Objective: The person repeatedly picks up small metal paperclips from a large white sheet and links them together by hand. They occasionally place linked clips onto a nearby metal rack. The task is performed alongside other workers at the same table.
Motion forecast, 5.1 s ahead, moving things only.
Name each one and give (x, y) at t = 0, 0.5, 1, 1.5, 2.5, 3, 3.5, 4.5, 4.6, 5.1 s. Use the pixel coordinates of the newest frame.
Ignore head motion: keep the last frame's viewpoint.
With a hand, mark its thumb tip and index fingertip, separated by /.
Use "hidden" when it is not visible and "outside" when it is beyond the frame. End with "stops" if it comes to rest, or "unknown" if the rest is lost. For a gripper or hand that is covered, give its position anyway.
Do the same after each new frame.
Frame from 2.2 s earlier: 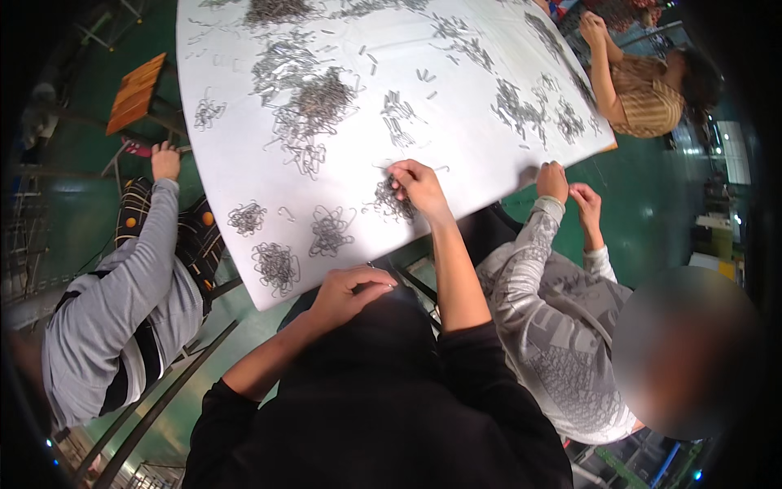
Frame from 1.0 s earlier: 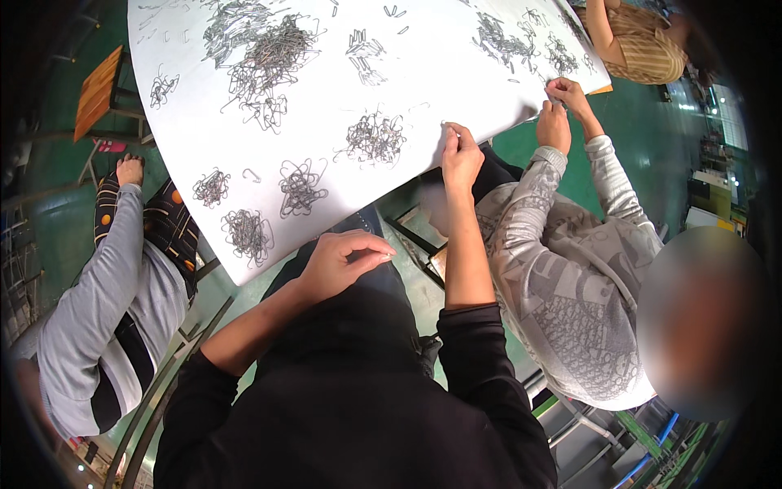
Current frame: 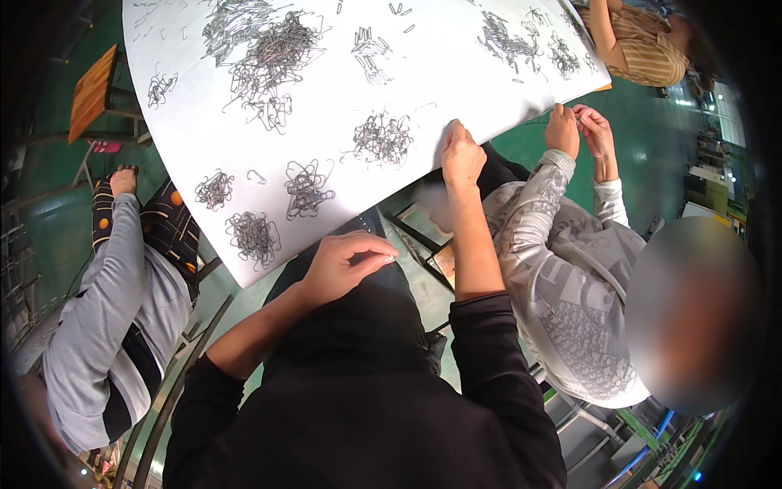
chain of linked metal clips: (395, 259) (398, 253) (402, 246) (417, 246) (408, 224) (385, 241) (378, 253) (374, 248) (378, 251) (386, 244)
small metal paperclip: hidden hidden hidden hidden hidden (392, 225) (378, 250) (375, 245) (377, 245) (385, 240)
left hand: (384, 258)/(392, 252) (389, 252)/(395, 245) (394, 245)/(402, 239) (406, 240)/(415, 231) (413, 94)/(409, 87) (386, 232)/(388, 224) (369, 259)/(373, 252) (370, 253)/(374, 245) (370, 253)/(373, 246) (375, 245)/(380, 237)
right hand: (451, 135)/(456, 123) (448, 127)/(452, 118) (452, 132)/(454, 131) (438, 246)/(436, 241) (409, 249)/(414, 242) (384, 249)/(388, 243) (391, 222)/(392, 210) (319, 105)/(322, 104) (326, 98)/(328, 97) (398, 239)/(398, 237)

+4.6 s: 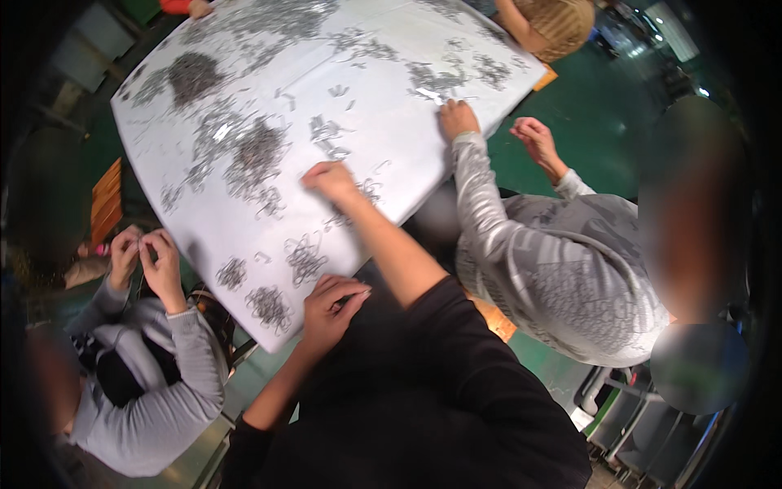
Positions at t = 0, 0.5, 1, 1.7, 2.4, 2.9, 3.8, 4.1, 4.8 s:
chain of linked metal clips: (369, 292) (372, 283) (369, 270) (381, 267) (356, 278) (354, 287) (358, 286) (362, 282) (378, 263)
bent wire hook: hidden (376, 266) (379, 272) (385, 281) hidden hidden hidden hidden hidden
small metal paperclip: hidden hidden hidden hidden (356, 268) (353, 285) (357, 284) (361, 280) hidden
bent wire hook: hidden hidden hidden hidden hidden hidden (329, 221) (369, 273) (387, 252)
left hand: (363, 296)/(364, 289) (364, 287)/(364, 278) (365, 267)/(361, 247) (337, 152)/(332, 148) (351, 276)/(352, 271) (346, 291)/(348, 285) (352, 292)/(352, 283) (355, 289)/(357, 278) (373, 269)/(369, 246)
right hand: (303, 182)/(305, 182) (377, 274)/(378, 273) (380, 275)/(384, 271) (387, 285)/(390, 279) (361, 284)/(365, 278) (300, 215)/(302, 214) (331, 211)/(327, 210) (371, 278)/(370, 275) (385, 266)/(389, 262)

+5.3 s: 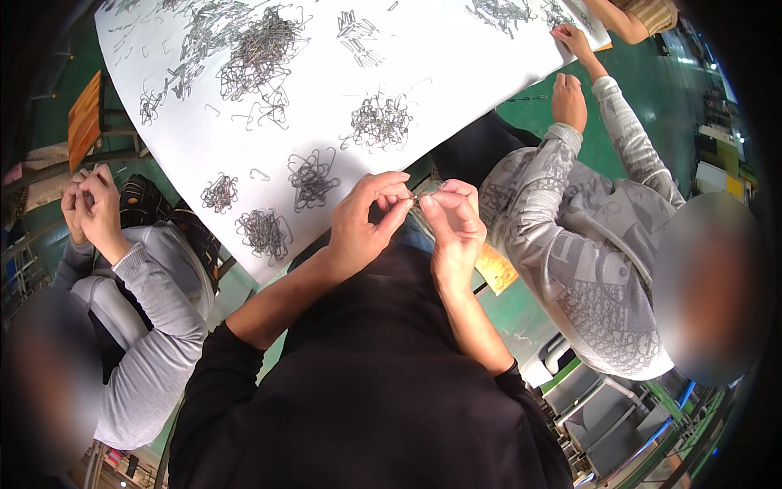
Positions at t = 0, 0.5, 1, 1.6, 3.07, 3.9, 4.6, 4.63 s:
chain of linked metal clips: (414, 198) (415, 201) (404, 202) (384, 217) (402, 245) (421, 227) (408, 209) (407, 208)
bent wire hook: (425, 189) (433, 218) (413, 220) hidden hidden hidden hidden hidden
small metal paperclip: hidden hidden hidden (394, 192) (402, 243) (418, 221) hidden hidden
left hand: (406, 203)/(404, 174) (380, 96)/(379, 83) (374, 52)/(370, 46) (391, 192)/(394, 182) (397, 249)/(399, 241) (412, 230)/(419, 210) (365, 70)/(364, 67) (365, 69)/(363, 66)
right hand: (422, 201)/(427, 199) (421, 220)/(432, 216) (408, 226)/(417, 217) (393, 228)/(401, 222) (324, 99)/(324, 97) (424, 229)/(431, 223) (416, 237)/(420, 233) (414, 236)/(419, 232)

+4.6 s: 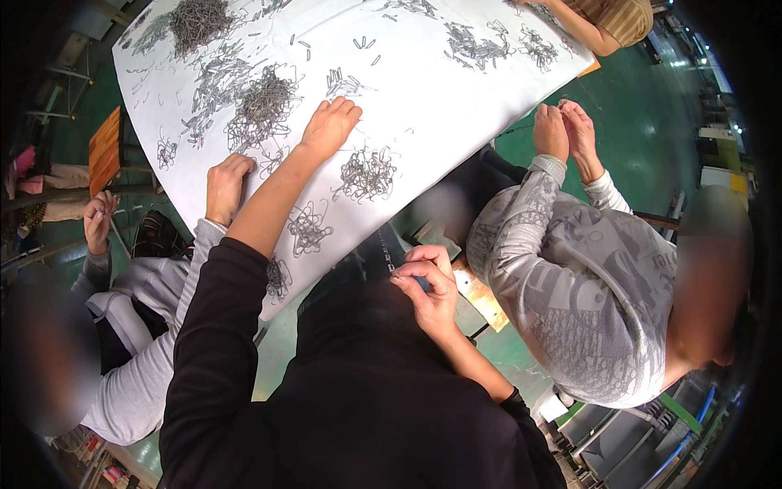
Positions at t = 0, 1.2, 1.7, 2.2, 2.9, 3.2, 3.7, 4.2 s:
chain of linked metal clips: (386, 253) (349, 268) (357, 267) (361, 283) (383, 292) (409, 311) (479, 411) (540, 475)
bent wire hook: (393, 274) (353, 265) hidden hidden hidden hidden hidden hidden
small metal paperclip: hidden (346, 232) (354, 265) (360, 282) hidden hidden hidden hidden
bent wire hook: hidden hidden hidden hidden (389, 290) (416, 307) (491, 418) outside
left hand: (355, 123)/(353, 120) (338, 229)/(341, 222) (348, 273)/(351, 264) (353, 284)/(356, 276) (372, 296)/(377, 291) (400, 315)/(408, 312) (463, 398)/(487, 395) (451, 401)/(476, 402)
right hand: (394, 278)/(397, 274) (355, 270)/(359, 264) (362, 260)/(364, 245) (346, 136)/(346, 133) (386, 299)/(386, 292) (416, 311)/(420, 306) (488, 423)/(492, 419) outside

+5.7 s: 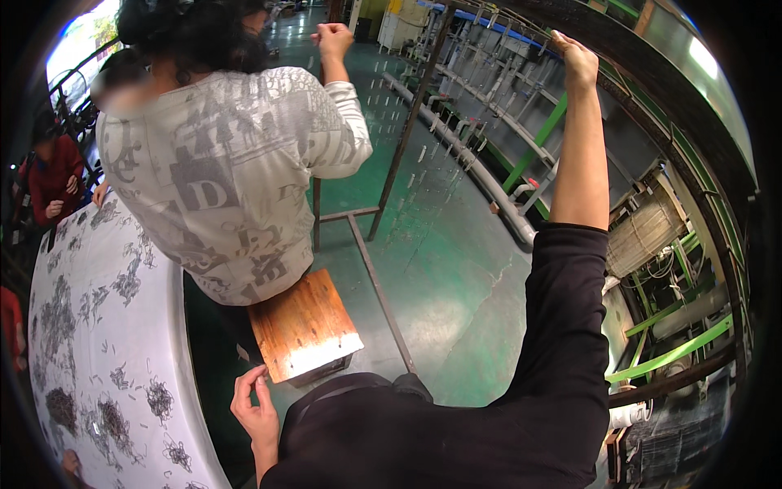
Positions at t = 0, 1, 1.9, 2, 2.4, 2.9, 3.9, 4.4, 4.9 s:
left hand: (258, 379)/(262, 370) (261, 374)/(265, 367) (258, 382)/(262, 375) (259, 382)/(262, 375) (263, 382)/(267, 374) (271, 388)/(275, 380) (242, 421)/(231, 398) (212, 440)/(209, 431) (194, 431)/(191, 425)
right hand: (554, 35)/(554, 32) (500, 197)/(499, 199) (419, 252)/(423, 252) (421, 255)/(425, 255) (430, 261)/(434, 263) (437, 259)/(441, 260) (270, 406)/(264, 400) (229, 439)/(223, 431) (209, 430)/(204, 424)

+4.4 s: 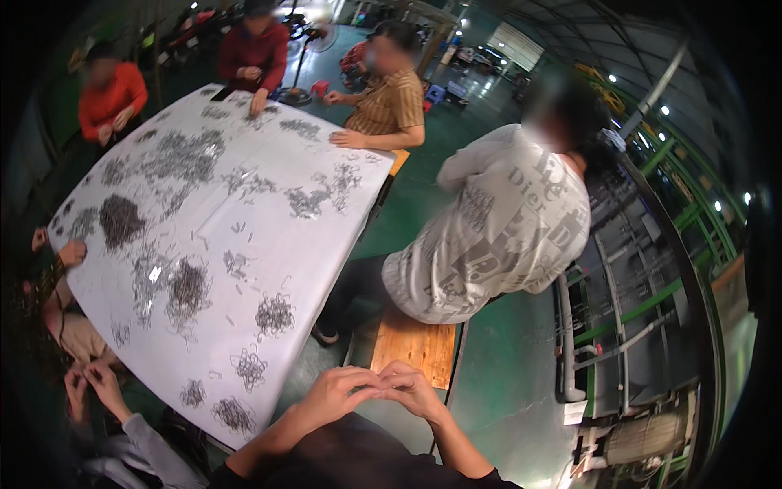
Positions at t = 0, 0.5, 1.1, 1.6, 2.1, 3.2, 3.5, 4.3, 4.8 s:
short chain of metal clips: hidden hidden (371, 401) (322, 377) (309, 383) hidden hidden (305, 393) (316, 386)
small metal paperclip: hidden hidden (231, 324) (258, 343) (295, 365) hidden hidden (293, 399) hidden
left hand: (374, 393)/(376, 384) (358, 377)/(359, 371) (267, 346)/(264, 341) (224, 318)/(222, 314) (294, 367)/(294, 360) (301, 396)/(300, 392) (302, 396)/(300, 392) (303, 401)/(294, 394) (284, 365)/(278, 354)
right hand: (375, 398)/(373, 390) (361, 382)/(360, 375) (368, 397)/(373, 395) (331, 378)/(335, 375) (316, 385)/(320, 383) (219, 331)/(219, 330) (207, 324)/(205, 322) (312, 392)/(312, 391) (323, 386)/(324, 382)

